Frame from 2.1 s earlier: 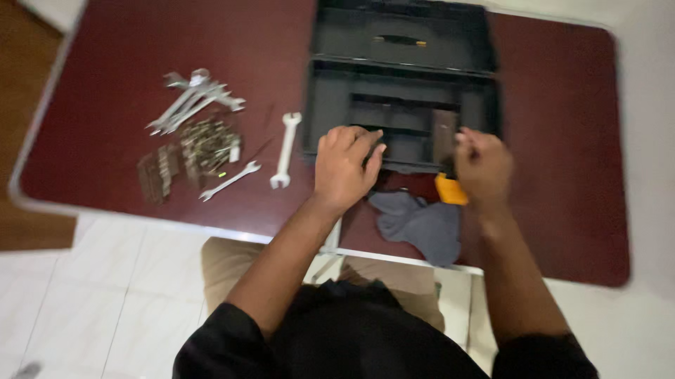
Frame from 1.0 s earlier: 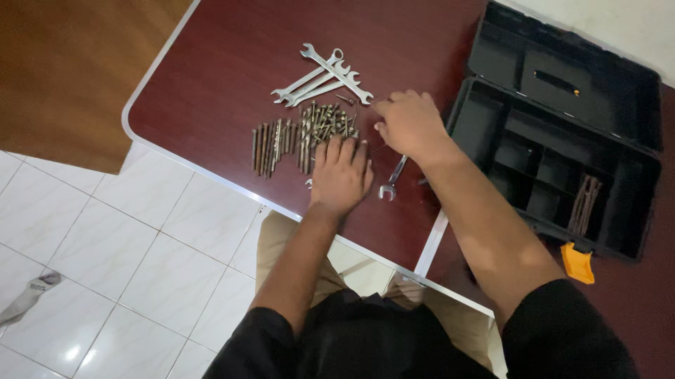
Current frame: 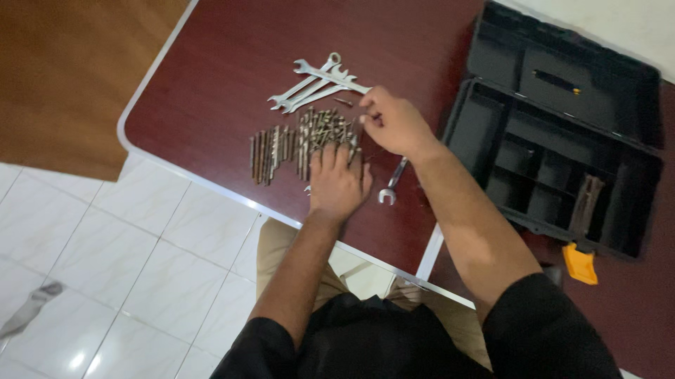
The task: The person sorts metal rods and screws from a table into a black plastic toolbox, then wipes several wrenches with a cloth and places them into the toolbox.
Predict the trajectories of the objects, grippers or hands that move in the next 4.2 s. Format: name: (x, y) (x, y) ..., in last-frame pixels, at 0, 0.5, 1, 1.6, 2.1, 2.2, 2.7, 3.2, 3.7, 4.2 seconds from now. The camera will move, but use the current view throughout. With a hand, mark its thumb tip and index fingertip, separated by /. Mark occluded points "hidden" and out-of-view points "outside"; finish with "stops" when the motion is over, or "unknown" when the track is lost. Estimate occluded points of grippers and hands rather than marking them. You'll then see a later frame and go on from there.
thin rusty metal rod: (365, 114) (427, 131) (537, 162) (586, 195) hidden hidden hidden hidden hidden hidden
left hand: (367, 168)/(357, 150) (404, 168)/(395, 166) (517, 198)/(509, 191) (509, 207)/(502, 187) (462, 192)/(467, 174) (416, 171)/(414, 158) (376, 162)/(369, 145) (382, 164)/(376, 139) stops
right hand: (364, 119)/(368, 102) (423, 134)/(431, 120) (525, 174)/(527, 164) (589, 192)/(586, 189) (590, 191)/(589, 186) (600, 187)/(599, 183) (481, 161)/(485, 152) (395, 130)/(403, 104) (384, 141)/(402, 109) (385, 121)/(393, 110)

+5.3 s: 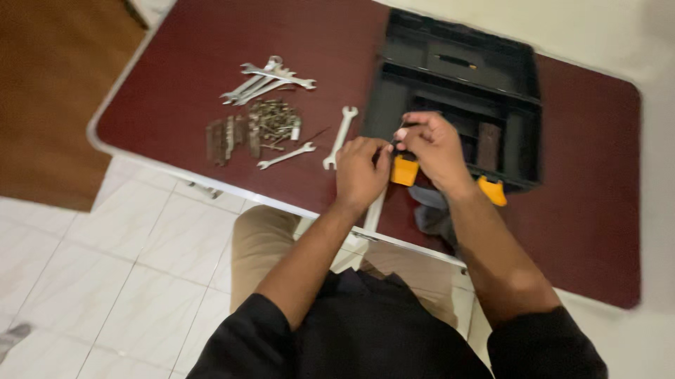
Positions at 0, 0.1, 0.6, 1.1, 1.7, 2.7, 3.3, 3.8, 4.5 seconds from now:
large silver open-end wrench: (341, 138) (341, 138) (341, 138) (341, 138) (341, 138) (342, 148) (341, 137) (380, 140) (443, 175)
gray and yellow cloth: (432, 216) (432, 216) (432, 216) (432, 216) (432, 216) (432, 216) (452, 214) (437, 212) (435, 162)
thin rusty metal rod: (402, 126) (416, 129) (486, 144) (483, 145) hidden hidden hidden hidden hidden
left hand: (388, 149)/(386, 147) (401, 153)/(399, 152) (430, 168)/(424, 156) (418, 163)/(413, 148) (348, 152)/(338, 138) (338, 170)/(330, 170) (336, 153)/(338, 157) (365, 167)/(367, 165) (418, 201)/(414, 197)
right hand: (403, 133)/(404, 120) (413, 141)/(413, 131) (486, 148)/(489, 142) (485, 150)/(488, 142) (482, 149)/(486, 142) (452, 162)/(456, 150) (428, 223)/(439, 200) (458, 197)/(449, 186) (461, 155)/(441, 154)

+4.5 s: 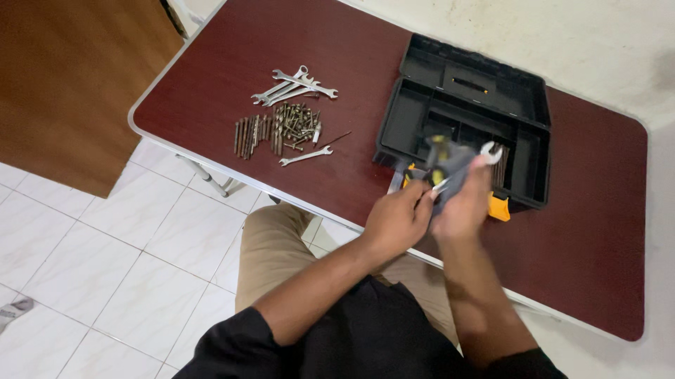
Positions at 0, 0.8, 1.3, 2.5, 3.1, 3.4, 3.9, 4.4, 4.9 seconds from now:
large silver open-end wrench: (456, 175) (447, 176) (447, 189) (444, 185) (450, 186) (453, 168) (470, 167) (427, 164) (419, 164)
gray and yellow cloth: (447, 168) (420, 176) (464, 179) (419, 175) (448, 169) (424, 171) (432, 185) (422, 207) (479, 178)
left hand: (432, 193)/(428, 191) (425, 195)/(421, 193) (424, 200)/(426, 213) (431, 203)/(419, 228) (434, 201)/(430, 209) (427, 180)/(411, 164) (433, 178)/(419, 155) (435, 129)/(440, 134) (413, 129)/(420, 126)
right hand: (473, 159)/(455, 158) (452, 176)/(453, 164) (493, 151)/(484, 150) (470, 165)/(458, 163) (490, 156)/(481, 146) (453, 169)/(446, 164) (456, 168)/(446, 166) (421, 188)/(421, 186) (498, 173)/(502, 154)

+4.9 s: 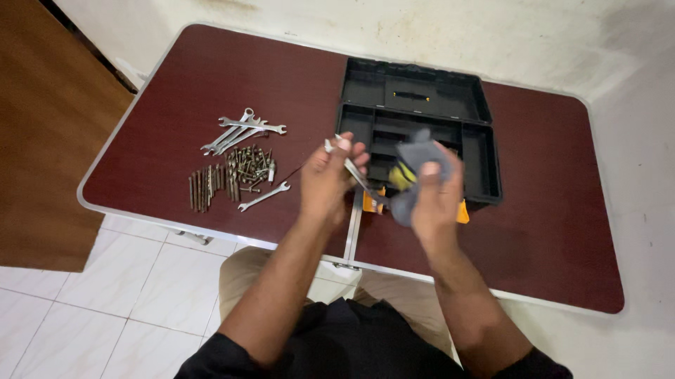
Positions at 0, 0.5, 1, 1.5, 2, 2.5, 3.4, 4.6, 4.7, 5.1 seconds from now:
large silver open-end wrench: (355, 174) (337, 159) (353, 184) (356, 188) (342, 181) (351, 179) (350, 217) (352, 199) (353, 207) (349, 202)
gray and yellow cloth: (415, 174) (366, 176) (366, 213) (367, 234) (360, 223) (365, 191) (365, 252) (365, 208) (371, 227) (370, 230)
left hand: (343, 143)/(352, 138) (316, 131)/(332, 127) (353, 164)/(364, 151) (345, 154)/(363, 152) (327, 150)/(339, 145) (344, 163)/(355, 152) (319, 216)/(347, 193) (355, 179)/(341, 197) (361, 190)/(342, 205) (353, 175)/(337, 194)
right hand: (422, 167)/(424, 149) (373, 216)/(367, 189) (359, 190)/(362, 173) (373, 202)/(355, 213) (352, 217)/(357, 202) (356, 199)/(365, 178) (371, 234)/(345, 227) (359, 210)/(357, 191) (361, 229)/(365, 223) (353, 225)/(346, 211)

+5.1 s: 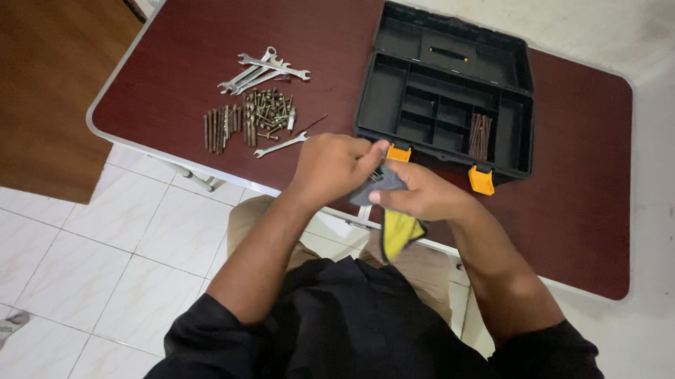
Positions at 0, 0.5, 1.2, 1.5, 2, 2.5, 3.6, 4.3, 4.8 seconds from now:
large silver open-end wrench: (377, 175) (401, 169) (424, 166) (403, 148) (409, 167) (426, 180) (411, 178) (410, 174) (404, 171)
gray and yellow cloth: (392, 207) (431, 151) (434, 152) (476, 143) (449, 155) (455, 192) (426, 196) (426, 178) (420, 171)
left hand: (387, 146)/(363, 164) (381, 148)/(358, 173) (401, 185)/(395, 195) (382, 171)/(386, 174) (388, 192)/(387, 184) (396, 211)/(389, 193) (397, 189)/(377, 200) (398, 188)/(383, 199) (397, 184)/(388, 197)
right hand: (375, 200)/(368, 184) (447, 137)/(451, 130) (502, 140)/(470, 124) (507, 141)/(505, 124) (464, 148)/(476, 124) (468, 163)/(465, 146) (437, 175)/(434, 170) (462, 149)/(451, 142) (448, 149)/(435, 146)

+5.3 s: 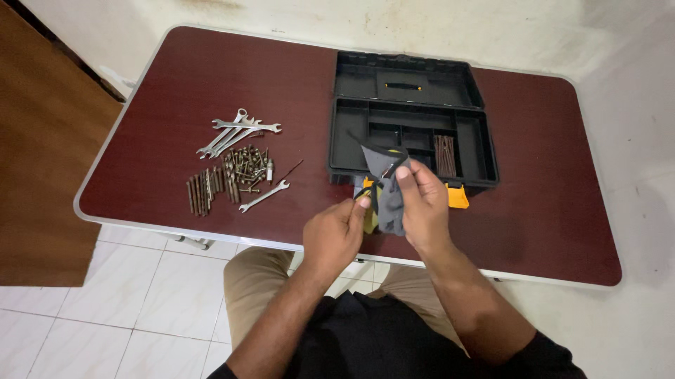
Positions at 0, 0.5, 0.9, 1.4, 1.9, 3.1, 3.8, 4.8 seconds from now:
large silver open-end wrench: (373, 187) (369, 201) (364, 192) (373, 189) (376, 190) (377, 180) (374, 178) (388, 187)
gray and yellow cloth: (384, 189) (406, 211) (410, 195) (414, 212) (399, 214) (383, 206) (377, 204) (398, 195)
left hand: (367, 199)/(358, 216) (363, 205)/(344, 225) (367, 199)/(343, 208) (374, 201)/(354, 194) (378, 201)/(355, 205) (370, 196)/(369, 195) (369, 194)/(371, 192) (387, 199)/(384, 205)
right hand: (402, 171)/(390, 164) (402, 200)/(392, 193) (422, 170)/(413, 168) (411, 188)/(408, 183) (407, 185)/(401, 185) (403, 175)/(392, 174) (386, 183)/(380, 180) (416, 169)/(409, 173)

